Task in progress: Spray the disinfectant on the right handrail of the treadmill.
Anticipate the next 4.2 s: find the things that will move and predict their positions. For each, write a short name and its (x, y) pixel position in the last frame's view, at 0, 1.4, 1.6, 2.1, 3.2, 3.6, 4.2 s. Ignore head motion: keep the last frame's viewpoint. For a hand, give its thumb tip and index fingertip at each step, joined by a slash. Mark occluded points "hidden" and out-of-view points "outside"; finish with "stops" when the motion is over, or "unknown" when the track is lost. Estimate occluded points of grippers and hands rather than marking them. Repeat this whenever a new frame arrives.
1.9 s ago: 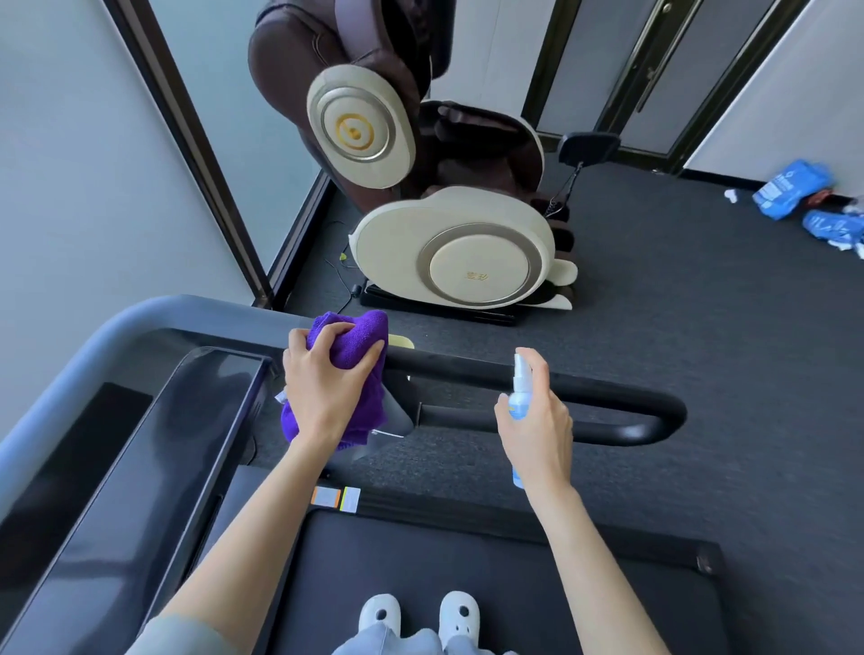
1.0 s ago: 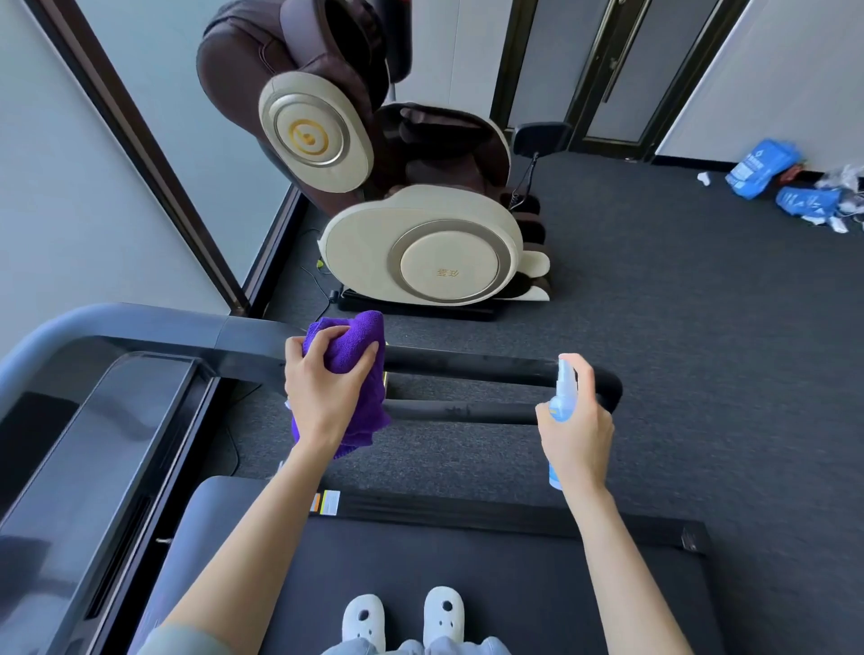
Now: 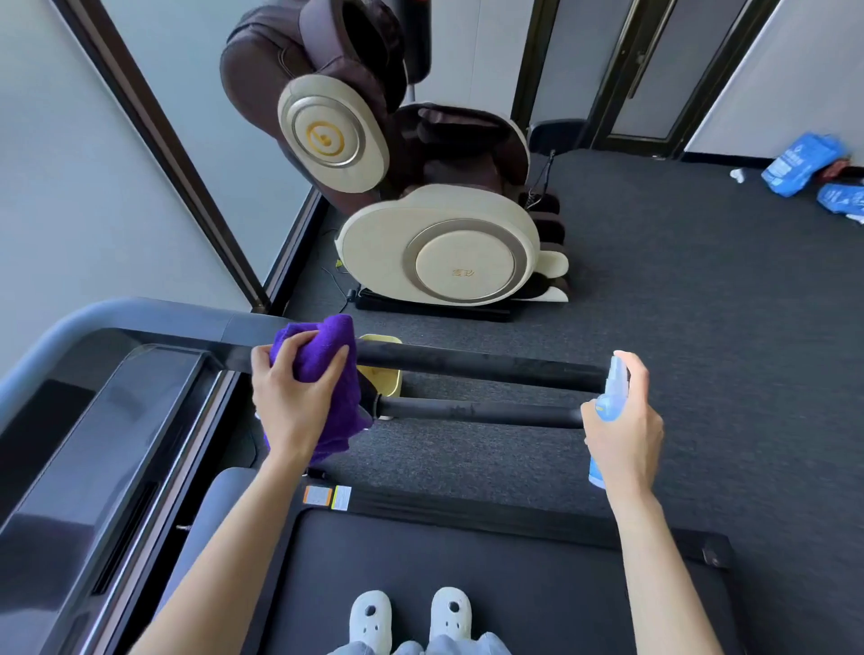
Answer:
purple towel: (321, 382) (363, 356) (410, 362) (385, 369) (521, 378) (616, 382) (525, 373)
small disinfectant spray bottle: (607, 416) (567, 435) (562, 429) (626, 399) (667, 330) (712, 332) (640, 310)
left hand: (344, 349)/(321, 334) (421, 324)/(399, 331) (475, 336)/(451, 341) (437, 319)/(411, 330) (541, 334)/(518, 347) (622, 351)/(607, 362) (505, 339)/(481, 350)
right hand: (596, 412)/(614, 359) (554, 421)/(575, 370) (552, 417)/(572, 364) (608, 385)/(625, 332) (644, 326)/(648, 280) (685, 336)/(687, 294) (614, 315)/(615, 274)

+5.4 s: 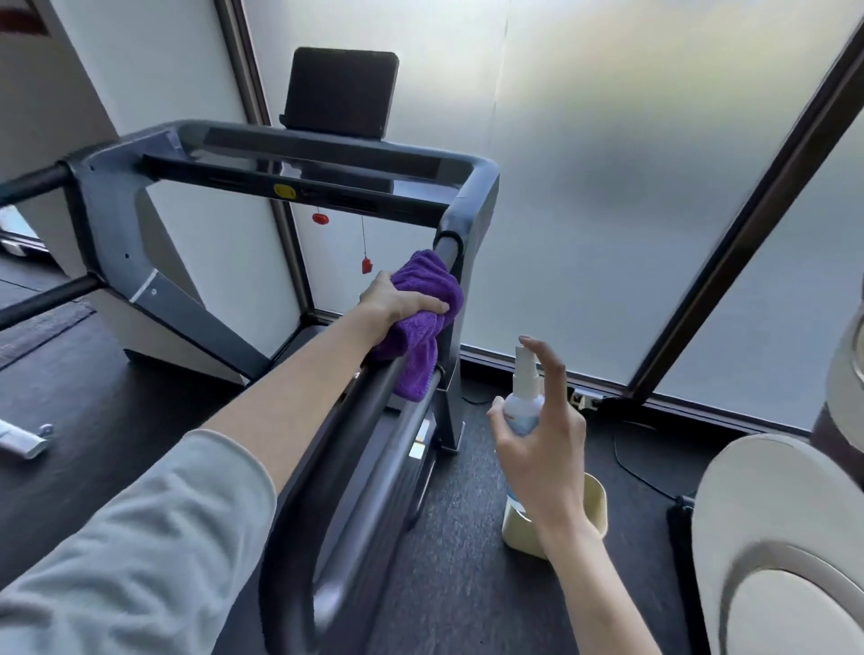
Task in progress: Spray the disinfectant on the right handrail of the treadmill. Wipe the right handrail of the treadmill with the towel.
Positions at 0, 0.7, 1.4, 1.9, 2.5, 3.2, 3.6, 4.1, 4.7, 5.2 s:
purple towel: (420, 313) (439, 280) (376, 400) (302, 505) (282, 648) (279, 598) (287, 582) (284, 571) (347, 395) (313, 425)
small disinfectant spray bottle: (521, 421) (491, 397) (492, 517) (464, 619) outside outside (494, 573) (464, 513) (461, 429) (492, 368)
left hand: (450, 310)/(407, 284) (462, 277)/(436, 269) (400, 402)/(388, 389) (350, 517)/(279, 463) (348, 651)/(267, 612) (336, 604)/(252, 577) (342, 550)/(255, 573) (339, 533)/(244, 578) (390, 359)/(326, 396) (325, 374)/(291, 438)
right hand: (498, 403)/(521, 342) (472, 382)/(494, 322) (460, 491)/(484, 423) (430, 583)/(446, 521) (424, 652)/(437, 592) (437, 629)/(451, 563) (461, 564)/(455, 502) (434, 518)/(413, 464) (435, 440)/(416, 390) (473, 380)/(455, 339)

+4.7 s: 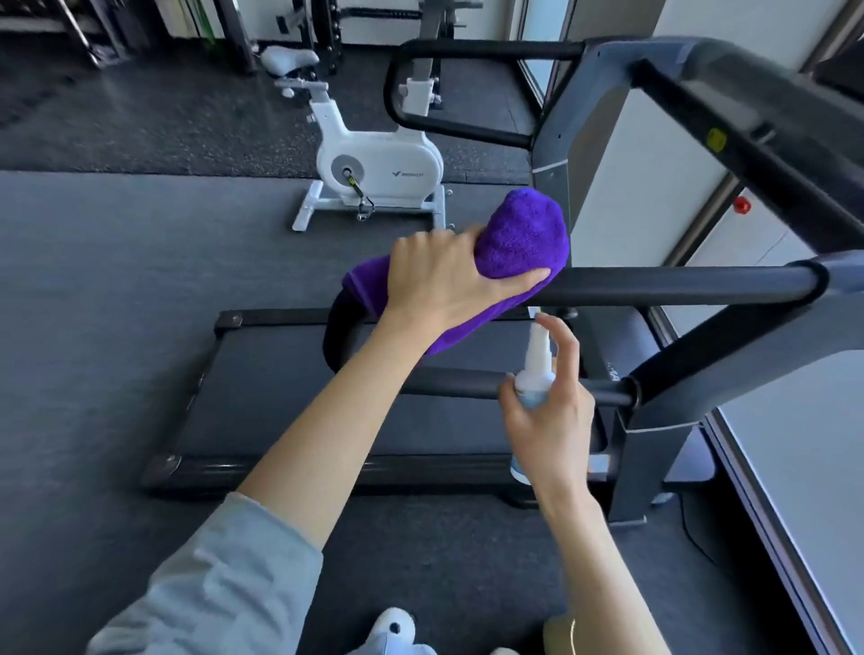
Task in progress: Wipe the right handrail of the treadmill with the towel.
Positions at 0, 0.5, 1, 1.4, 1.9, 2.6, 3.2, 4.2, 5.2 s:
purple towel: (486, 263) (447, 255) (685, 256) (604, 257) (615, 271) (295, 352) (275, 424) (401, 435) (539, 375)
small disinfectant spray bottle: (533, 397) (646, 416) (712, 414) (725, 415) (723, 437) (511, 421) (488, 410) (623, 441) (656, 447)
left hand: (541, 272)/(479, 254) (488, 232)/(434, 252) (737, 256)/(668, 269) (661, 243)/(588, 268) (667, 283)/(593, 250) (316, 335)/(284, 336) (282, 402)/(266, 400) (418, 421)/(393, 418) (610, 372)/(573, 356)
right hand: (510, 380)/(534, 320) (614, 403)/(638, 343) (683, 399)/(717, 340) (697, 403)/(730, 344) (691, 425)/(725, 365) (501, 418)/(498, 357) (482, 408)/(478, 355) (608, 436)/(622, 391) (637, 441)/(653, 388)

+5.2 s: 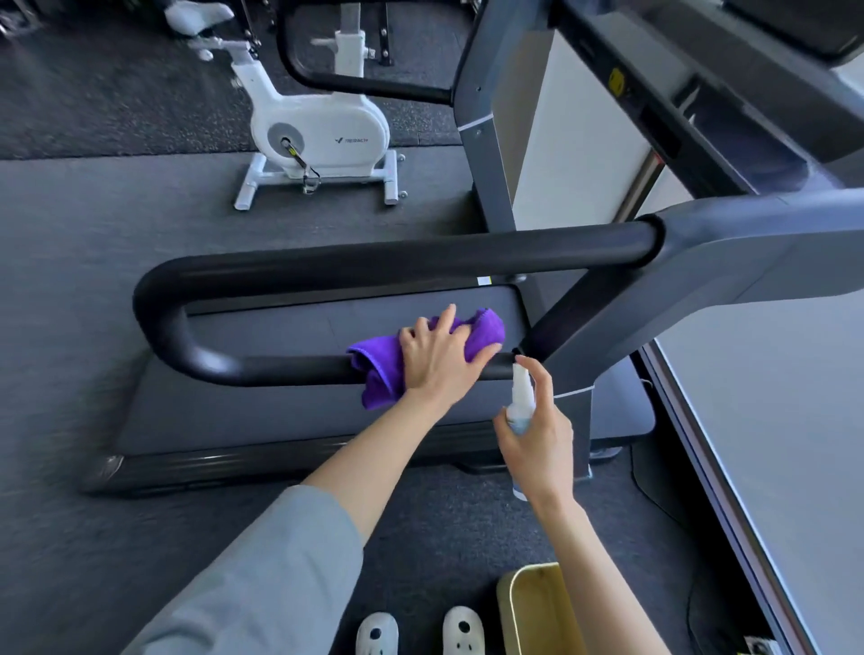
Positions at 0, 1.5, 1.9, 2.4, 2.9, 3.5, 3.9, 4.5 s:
purple towel: (421, 354) (463, 352) (317, 363) (355, 358) (295, 370) (134, 376) (167, 343) (158, 333)
small disinfectant spray bottle: (521, 423) (551, 423) (496, 408) (485, 410) (454, 423) (458, 407) (462, 399) (456, 393)
left hand: (489, 345)/(460, 330) (518, 349)/(503, 332) (340, 338)/(317, 342) (397, 353)/(377, 340) (348, 355)/(329, 346) (133, 366)/(114, 376) (204, 302)/(122, 344) (203, 303)/(122, 335)
right hand: (508, 417)/(517, 362) (533, 413)/(552, 365) (482, 396)/(494, 348) (468, 401)/(480, 350) (439, 412)/(444, 360) (437, 400)/(442, 347) (442, 392)/(445, 338) (435, 386)/(440, 332)

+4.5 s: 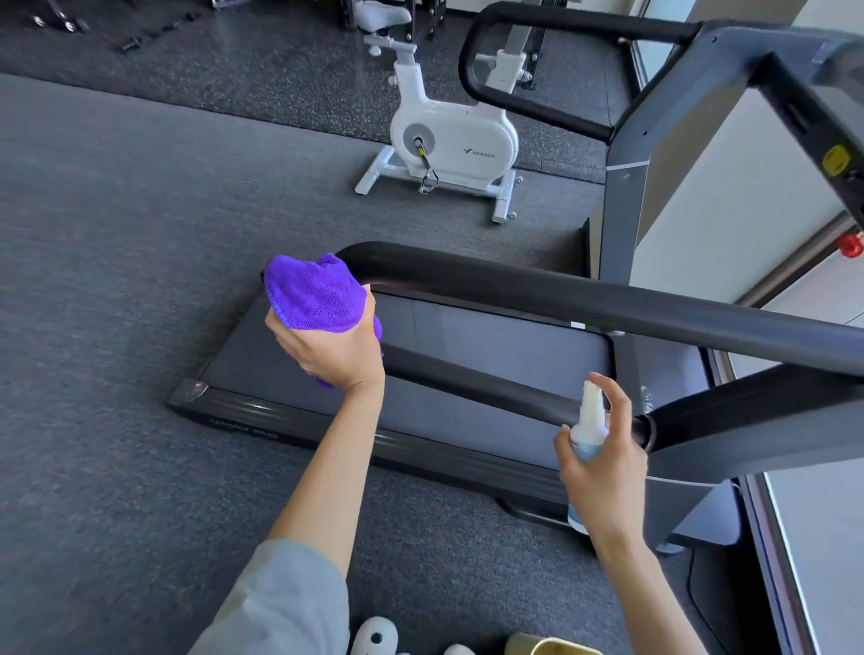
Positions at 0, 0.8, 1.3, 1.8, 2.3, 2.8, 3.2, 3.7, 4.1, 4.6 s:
purple towel: (321, 300) (475, 401) (445, 395) (617, 453) (601, 445) (437, 401) (318, 331) (374, 246) (495, 269) (772, 323)
small disinfectant spray bottle: (587, 448) (657, 499) (675, 493) (730, 536) (737, 529) (635, 477) (559, 447) (544, 431) (647, 460) (812, 539)
left hand: (368, 284)/(290, 292) (460, 359)/(470, 371) (429, 350)/(430, 369) (639, 417)/(611, 427) (609, 403)/(592, 414) (435, 354)/(416, 369) (363, 324)/(321, 306) (427, 237)/(400, 233) (612, 282)/(545, 260) outside/(832, 295)
right hand: (561, 432)/(588, 380) (629, 478)/(661, 427) (642, 473)/(677, 422) (687, 511)/(733, 463) (694, 505)/(742, 459) (600, 463)/(628, 411) (531, 430)/(554, 378) (518, 412)/(545, 359) (613, 432)/(667, 383) (763, 496)/(854, 455)

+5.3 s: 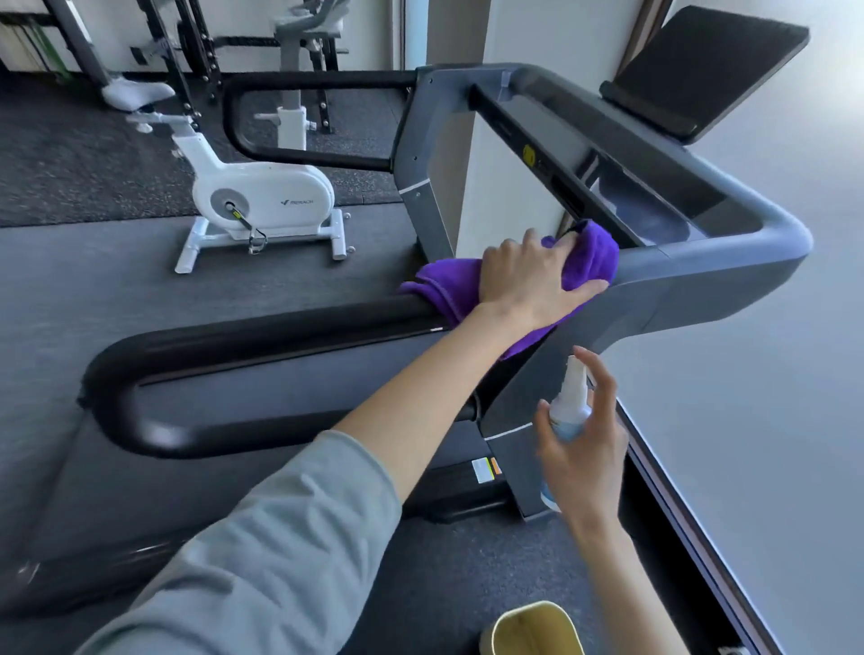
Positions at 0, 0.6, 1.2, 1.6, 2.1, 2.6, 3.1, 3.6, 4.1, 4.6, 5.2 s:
purple towel: (520, 286) (448, 301) (326, 316) (130, 350) (150, 346) (131, 437) (116, 388) (155, 492) (206, 370) (237, 377) (394, 350)
small disinfectant spray bottle: (567, 425) (573, 416) (493, 403) (433, 409) (375, 409) (407, 440) (397, 442) (439, 454) (464, 451) (482, 431) (506, 418)
left hand: (598, 285)/(563, 241) (515, 316)/(488, 250) (383, 325)/(342, 271) (161, 345)/(117, 335) (207, 346)/(137, 318) (161, 405)/(106, 423) (179, 373)/(82, 373) (169, 452)/(110, 464) (175, 320)/(174, 342) (188, 320)/(209, 346) (378, 292)/(379, 315)
right hand: (543, 408)/(572, 356) (549, 399)/(577, 349) (473, 390)/(488, 338) (409, 397)/(420, 342) (354, 398)/(352, 343) (382, 428)/(387, 372) (376, 432)/(378, 377) (413, 443)/(419, 387) (439, 441)/(445, 387) (452, 424)/(463, 368) (480, 408)/(495, 354)

